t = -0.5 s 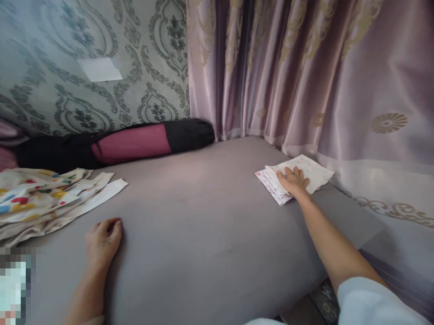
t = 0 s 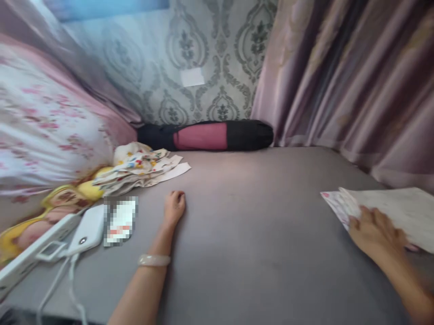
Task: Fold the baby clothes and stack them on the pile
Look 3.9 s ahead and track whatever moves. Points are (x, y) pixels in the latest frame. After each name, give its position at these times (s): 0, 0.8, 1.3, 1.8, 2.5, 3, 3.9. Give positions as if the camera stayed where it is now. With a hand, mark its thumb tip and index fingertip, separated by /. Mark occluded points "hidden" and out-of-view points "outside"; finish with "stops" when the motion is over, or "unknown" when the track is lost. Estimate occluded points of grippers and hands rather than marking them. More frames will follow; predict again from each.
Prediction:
white baby shirt with colorful letter print: (138, 162) (138, 162) (138, 162) (140, 160) (144, 157) (186, 165) (220, 181)
left hand: (183, 195)/(185, 195) (177, 193)/(180, 192) (111, 185)/(113, 181) unknown
right hand: (351, 215)/(357, 207) (246, 214)/(248, 202) (244, 215)/(246, 202) (245, 215)/(246, 202) (244, 214)/(245, 202) (240, 204)/(236, 197) (240, 173)/(236, 173)

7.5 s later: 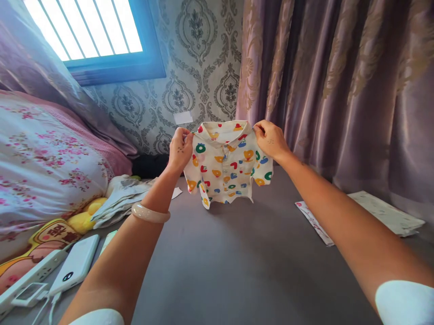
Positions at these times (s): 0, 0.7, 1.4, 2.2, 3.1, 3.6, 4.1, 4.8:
white baby shirt with colorful letter print: (227, 166) (229, 187) (230, 241) (229, 234) (227, 233) (226, 230) (226, 234) (227, 224)
left hand: (191, 135)/(191, 137) (167, 137)/(167, 133) (200, 180)/(199, 182) (205, 186)/(205, 188) (190, 195)/(191, 196) (187, 193)/(180, 196) unknown
right hand: (254, 127)/(252, 131) (280, 123)/(270, 122) (244, 176)/(246, 178) (241, 184)/(239, 186) (249, 188)/(250, 188) (262, 191)/(265, 192) (263, 189)/(265, 189) (270, 209)/(275, 217)

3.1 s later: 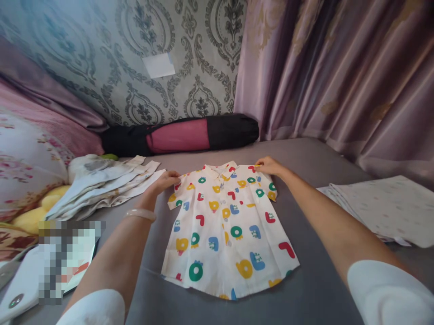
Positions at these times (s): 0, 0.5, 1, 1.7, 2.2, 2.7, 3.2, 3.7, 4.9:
left hand: (179, 181)/(181, 180) (175, 179)/(167, 182) unknown
right hand: (253, 170)/(254, 170) (269, 174)/(273, 175) (272, 171)/(273, 170) (280, 197)/(284, 206) (275, 233)/(285, 246) (272, 230)/(273, 225) (233, 213)/(239, 197) (232, 190)/(236, 179) (235, 203)/(236, 189)

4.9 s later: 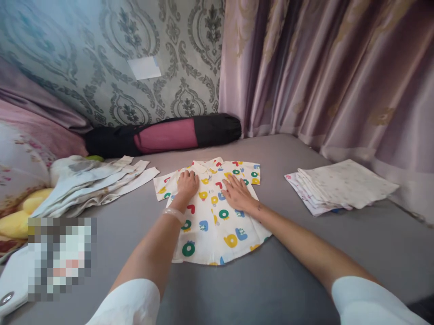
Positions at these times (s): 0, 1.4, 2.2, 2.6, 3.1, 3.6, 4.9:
left hand: (197, 176)/(194, 175) (261, 181)/(256, 179) (256, 177)/(256, 175) (245, 168)/(246, 169) (228, 170)/(225, 171) (216, 179)/(209, 169) (215, 181)/(215, 173)
right hand: (223, 191)/(224, 180) (274, 229)/(266, 220) (256, 193)/(256, 196) (264, 187)/(254, 199) (256, 195)/(246, 199) (243, 219)/(235, 203) (220, 170)/(223, 162)

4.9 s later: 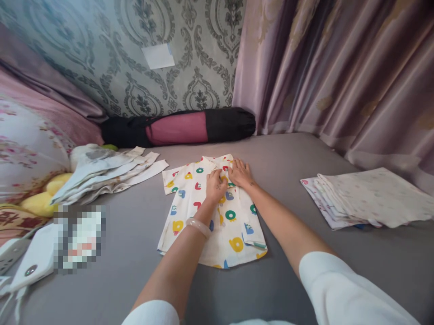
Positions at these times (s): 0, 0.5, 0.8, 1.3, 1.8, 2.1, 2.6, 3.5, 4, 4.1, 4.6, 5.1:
left hand: (223, 179)/(223, 170) (222, 179)/(223, 171) (221, 179)/(223, 171) (221, 180)/(224, 171) (225, 180)/(228, 172) (228, 182)/(233, 179) (216, 177)/(218, 170) (200, 211)/(198, 200) (173, 223)/(178, 214) (173, 221)/(176, 214) (169, 220)/(168, 220) (168, 218)/(168, 225)
right hand: (229, 167)/(233, 160) (230, 181)/(234, 171) (231, 194)/(235, 181) (232, 220)/(234, 202) (244, 198)/(242, 189) (249, 181)/(250, 177) (223, 168)/(229, 159) (222, 168)/(230, 161) (222, 167)/(228, 160) (222, 166)/(227, 158) (184, 178)/(189, 169) (177, 177)/(178, 174)

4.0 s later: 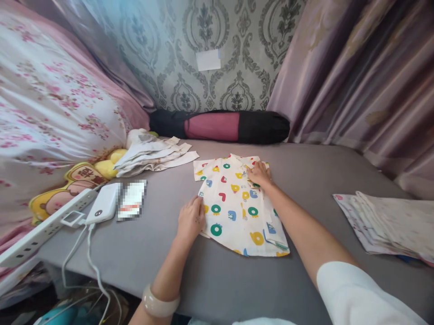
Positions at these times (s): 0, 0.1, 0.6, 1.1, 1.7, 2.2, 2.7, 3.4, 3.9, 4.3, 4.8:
white baby shirt with colorful letter print: (237, 202) (237, 202) (236, 201) (237, 201) (237, 200) (236, 202) (240, 203) (247, 204) stops
left hand: (201, 206)/(205, 200) (201, 205)/(204, 199) (197, 203)/(196, 203) (197, 201)/(196, 208) (195, 204)/(196, 208) (198, 203)/(198, 208) (210, 206)/(211, 209) (219, 215)/(223, 209) (219, 217)/(223, 212) (219, 217)/(223, 211) (219, 219)/(224, 216)
right hand: (250, 167)/(256, 162) (249, 166)/(255, 160) (213, 170)/(217, 163) (207, 169)/(207, 167) (195, 173)/(194, 171) (211, 161)/(208, 162) (236, 165)/(233, 165) (241, 171)/(244, 173) (238, 174)/(235, 169) (231, 178)/(228, 178) (218, 166)/(223, 159)

